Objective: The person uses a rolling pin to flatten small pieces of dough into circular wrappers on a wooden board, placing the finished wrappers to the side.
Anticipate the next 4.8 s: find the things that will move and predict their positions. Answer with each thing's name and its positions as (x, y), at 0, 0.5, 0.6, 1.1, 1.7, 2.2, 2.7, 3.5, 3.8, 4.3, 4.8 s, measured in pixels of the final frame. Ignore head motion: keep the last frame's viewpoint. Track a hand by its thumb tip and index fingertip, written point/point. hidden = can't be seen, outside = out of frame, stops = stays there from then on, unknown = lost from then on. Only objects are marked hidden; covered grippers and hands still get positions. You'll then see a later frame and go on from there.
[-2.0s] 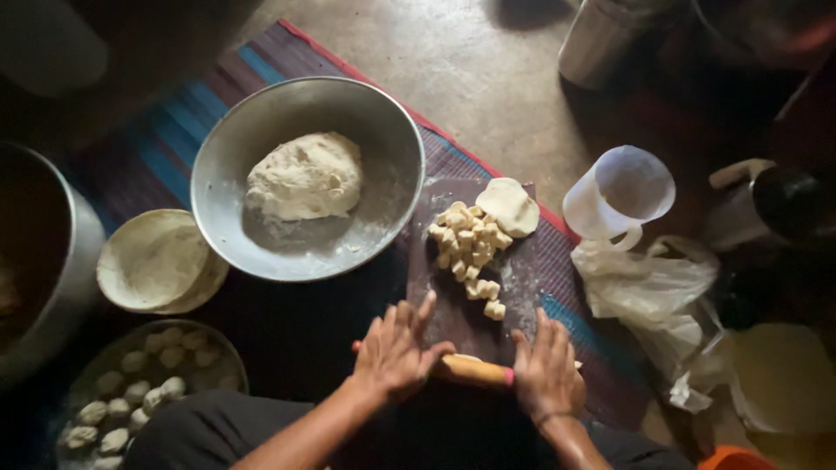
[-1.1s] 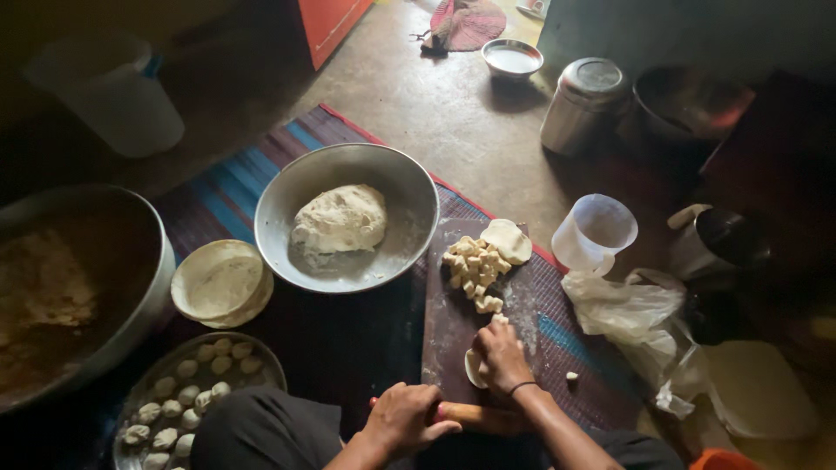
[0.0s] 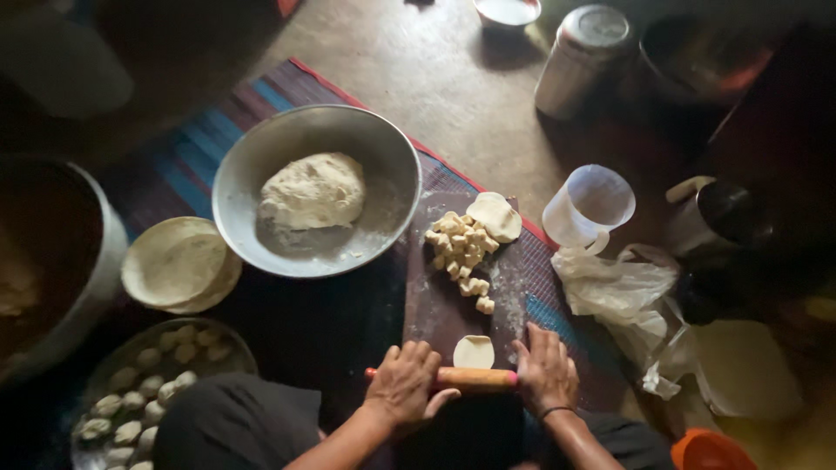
wooden rolling pin with red handles: (470, 379) (466, 399) (465, 396) (470, 382) (468, 386) (456, 397) (447, 404) (478, 365) (472, 344) (467, 413) (468, 407)
small dough piece: (473, 352) (471, 353) (465, 357) (495, 220) stops
small dough piece: (483, 304) (483, 304) (483, 304) (483, 304) (479, 308) hidden hidden (471, 345) (471, 345) (466, 369) (460, 352)
left hand: (455, 394)/(430, 368) (444, 417)/(425, 396) (445, 413)/(426, 392) (452, 398)/(430, 381) (453, 402)/(428, 385) (441, 416)/(418, 391) (447, 421)/(425, 396) (460, 344)/(446, 292) (452, 314)/(434, 269) (457, 429)/(432, 411) (447, 425)/(423, 406)
right hand: (518, 344)/(533, 324) (471, 341)/(475, 332) (470, 341)/(472, 334) (505, 264)/(504, 252) (486, 339)/(479, 308) (422, 330)/(419, 301) (409, 332)/(409, 300) (518, 323)/(533, 308) (515, 303)/(530, 291) (474, 349)/(474, 334) (482, 350)/(485, 332)

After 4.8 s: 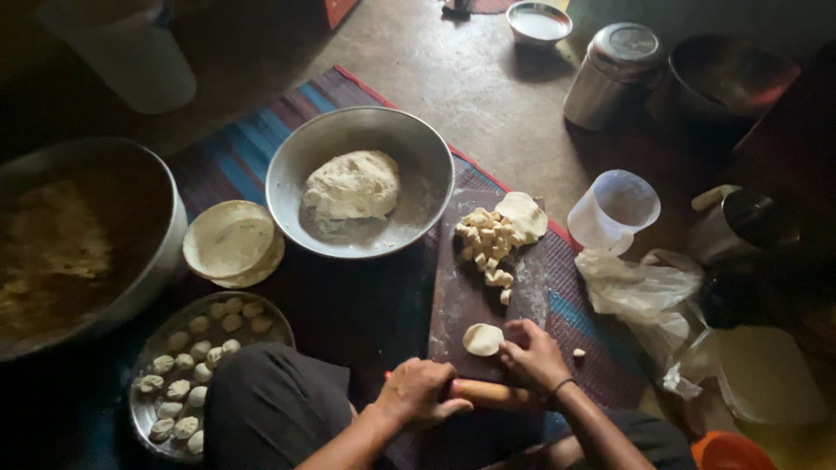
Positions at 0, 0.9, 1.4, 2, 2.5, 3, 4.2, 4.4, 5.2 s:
wooden rolling pin with red handles: (489, 393) (486, 367) (478, 397) (490, 366) (487, 367) (482, 377) (497, 325) (492, 346) (491, 351)
small dough piece: (483, 339) (483, 342) (477, 337) (519, 218) stops
small dough piece: (506, 296) (506, 296) (506, 296) (506, 296) (503, 298) (485, 330) stops
left hand: (468, 408)/(445, 389) (463, 378)/(441, 349) (461, 410)/(440, 387) (464, 382)/(447, 363) (465, 381)/(446, 362) (462, 389)/(443, 370) (478, 308)/(452, 260) (474, 310)/(448, 262) (474, 367)/(450, 343)
right hand: (503, 343)/(507, 327) (533, 349)/(556, 325) (476, 351)/(479, 335) (563, 251)/(566, 250) (498, 305)/(513, 295) (505, 346)/(487, 322) (533, 311)/(552, 292) (529, 314)/(549, 290) (530, 333)/(550, 310)

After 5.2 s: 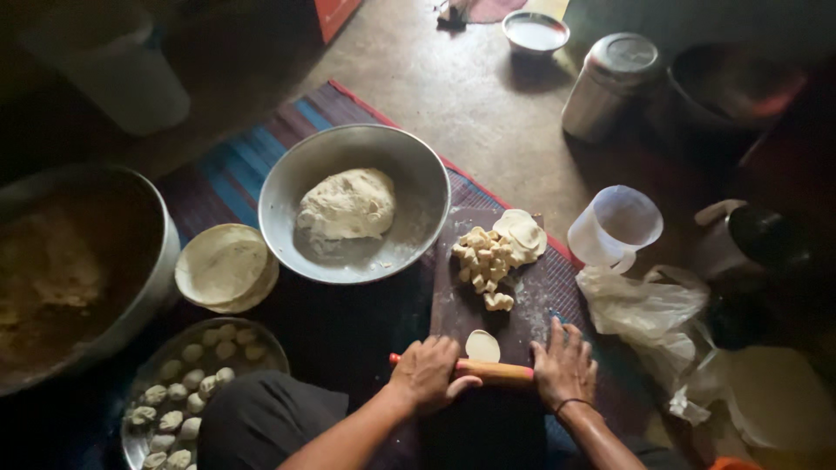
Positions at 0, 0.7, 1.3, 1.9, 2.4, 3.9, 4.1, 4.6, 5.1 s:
wooden rolling pin with red handles: (494, 372) (481, 428) (483, 369) (478, 376) (468, 396) (479, 386) (485, 407) (486, 396) (494, 392)
small dough piece: (482, 347) (478, 362) (478, 358) (478, 372) (483, 370) (481, 358) (480, 356) (520, 281) (520, 227)
left hand: (476, 390)/(451, 363) (462, 442)/(436, 419) (458, 331)/(434, 286) (457, 380)/(433, 355) (442, 409)/(432, 382) (452, 404)/(443, 381) (454, 421)/(447, 394) (458, 413)/(446, 388) (464, 411)/(447, 389)
right hand: (534, 352)/(554, 327) (492, 344)/(491, 331) (519, 333)/(541, 314) (522, 354)/(540, 331) (491, 362)/(493, 361) (520, 351)/(526, 336) (488, 339)/(492, 323) (529, 276)/(528, 260) (501, 318)/(500, 292)

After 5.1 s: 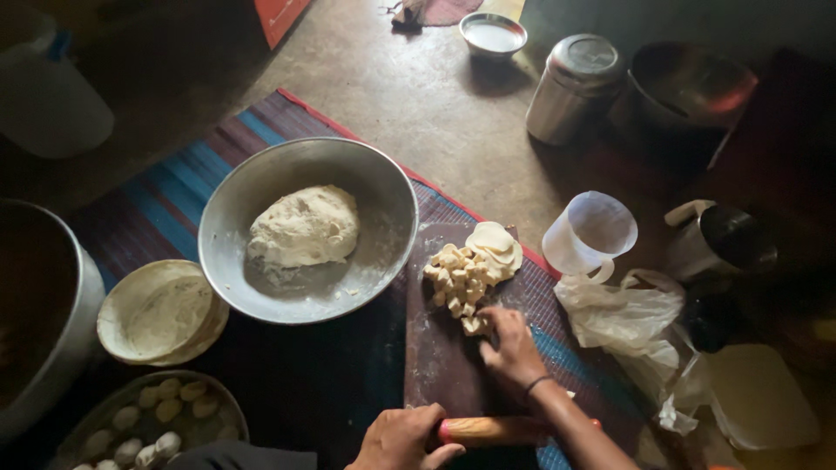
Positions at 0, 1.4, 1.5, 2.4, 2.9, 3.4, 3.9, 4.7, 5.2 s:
wooden rolling pin with red handles: (486, 430) (479, 436) (474, 386) (472, 393) (464, 396) (462, 460) (469, 407) (460, 408) (462, 435)
small dough piece: (481, 322) (464, 386) (464, 386) (464, 386) (464, 386) (463, 409) (463, 392) (463, 392) (451, 387)
left hand: (457, 456)/(436, 432) (444, 450)/(429, 424) (438, 421)/(422, 402) (447, 372)/(431, 318) (445, 416)/(418, 400) outside/(420, 454) (447, 377)/(422, 324) (440, 429)/(412, 403) (442, 458)/(413, 429)
right hand: (485, 344)/(482, 316) (475, 336)/(480, 310) (513, 344)/(525, 325) (511, 352)/(529, 321) (506, 372)/(524, 341) (456, 371)/(463, 359) (516, 365)/(530, 344) (508, 388)/(525, 361) (460, 366)/(460, 355)

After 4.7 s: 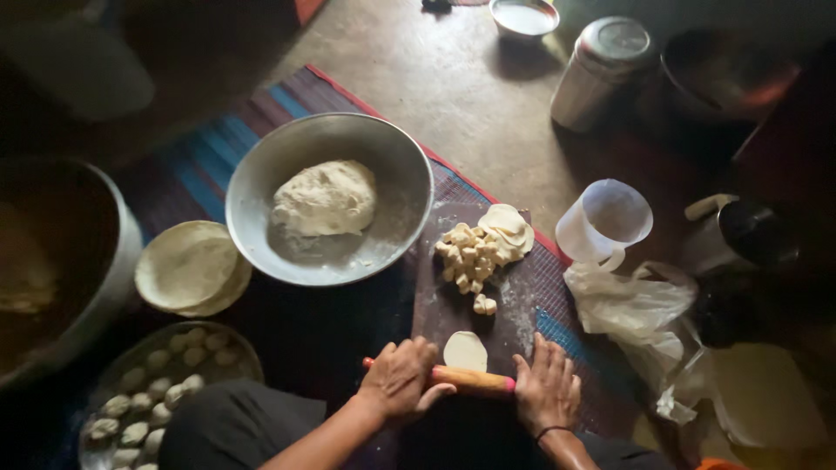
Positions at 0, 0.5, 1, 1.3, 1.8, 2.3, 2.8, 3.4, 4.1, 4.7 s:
wooden rolling pin with red handles: (470, 379) (469, 402) (469, 394) (468, 394) (466, 399) (444, 406) (467, 352) (484, 364) (473, 383) (475, 432)
small dough piece: (465, 351) (462, 354) (497, 217) stops
small dough piece: hidden hidden (491, 305) (491, 305) (469, 355) (468, 353) (467, 350) (467, 350) (467, 350) (469, 375)
left hand: (449, 395)/(424, 369) (449, 421)/(423, 392) (449, 402)/(424, 392) (454, 404)/(428, 390) (446, 413)/(423, 390) (446, 417)/(424, 393) (450, 376)/(426, 357) (467, 328)/(450, 279) (458, 389)/(436, 351) (452, 449)/(431, 421)
right hand: (518, 365)/(538, 341) (473, 340)/(474, 330) (516, 230)/(511, 225) (509, 284)/(505, 271) (468, 356)/(479, 344) (399, 348)/(410, 299) (514, 332)/(531, 315) (526, 338)/(547, 318) (523, 358)/(545, 331) (469, 344)/(473, 333)

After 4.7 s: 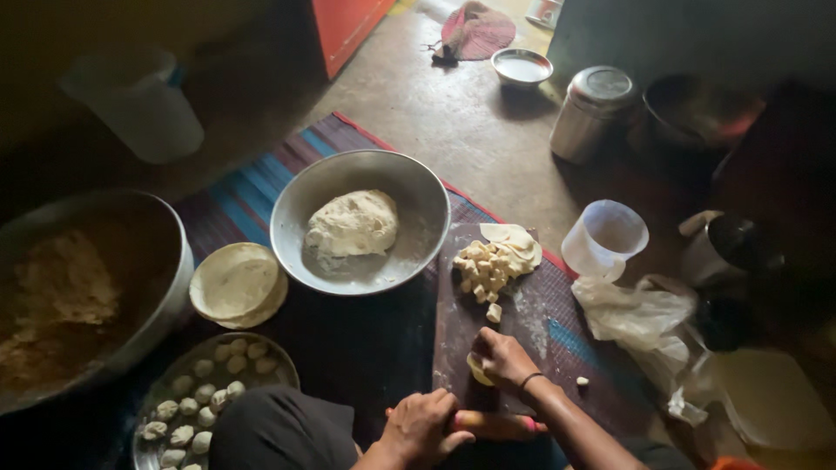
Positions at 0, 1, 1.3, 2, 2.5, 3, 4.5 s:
wooden rolling pin with red handles: (489, 422) (484, 349) (485, 374) (479, 384) (473, 382) (471, 386) (485, 364)
small dough piece: (479, 368) (504, 235) stops
small dough piece: (494, 313) (494, 313) (494, 313) (494, 313) (480, 301) (482, 305) (482, 337)
left hand: (469, 438)/(448, 415) (468, 352)/(454, 310) (464, 391)/(446, 373) (450, 392)/(440, 377) (450, 399)/(441, 376) (448, 400)/(440, 378) (466, 343)/(443, 302)
right hand: (475, 350)/(478, 340) (528, 328)/(544, 309) (516, 351)/(521, 342) (537, 280)/(542, 280) (487, 319)/(496, 307) (481, 316)/(485, 302) (518, 328)/(538, 309)

